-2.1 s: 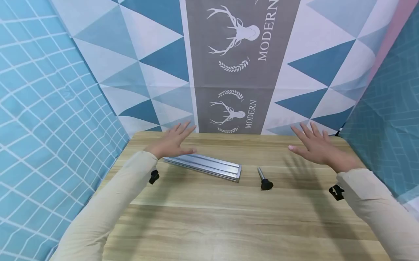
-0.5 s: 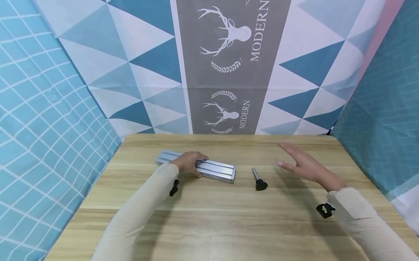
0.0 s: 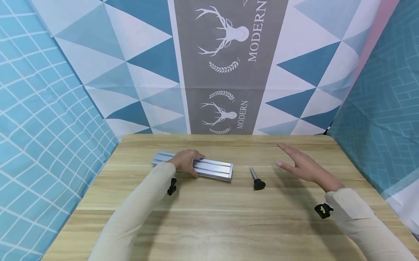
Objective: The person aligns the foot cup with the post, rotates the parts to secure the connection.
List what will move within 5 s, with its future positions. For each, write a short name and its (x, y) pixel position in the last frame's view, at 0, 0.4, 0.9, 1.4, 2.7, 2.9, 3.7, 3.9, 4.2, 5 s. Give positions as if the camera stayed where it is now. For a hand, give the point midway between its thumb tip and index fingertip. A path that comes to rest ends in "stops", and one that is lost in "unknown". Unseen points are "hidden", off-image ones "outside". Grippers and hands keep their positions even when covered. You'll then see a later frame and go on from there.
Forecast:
silver aluminum post: (193, 165) (194, 156) (199, 147) (207, 134) (198, 142) (199, 141) (200, 144) (205, 145) (213, 145) (215, 145)
left hand: (198, 168) (195, 157) (201, 146) (206, 132) (199, 141) (200, 142) (194, 147) (200, 150) (207, 150) (206, 150)

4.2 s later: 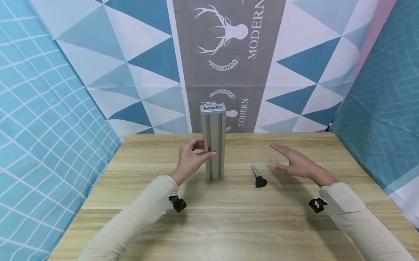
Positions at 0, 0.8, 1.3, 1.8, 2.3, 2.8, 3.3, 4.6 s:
black foot cup with threaded stem: (259, 178) (259, 178) (259, 178) (259, 177) (258, 177) (263, 173) (263, 159) (254, 95)
right hand: (268, 156) (261, 166) (254, 177) (255, 178) (255, 185) (259, 176) (264, 157) (261, 85)

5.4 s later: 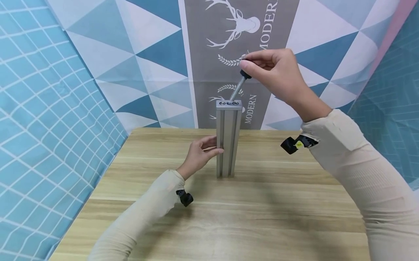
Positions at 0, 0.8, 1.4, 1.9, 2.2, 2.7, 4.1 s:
black foot cup with threaded stem: (242, 81) (235, 80) (232, 80) stops
right hand: (239, 63) (224, 68) (221, 68) (223, 66) (220, 69) stops

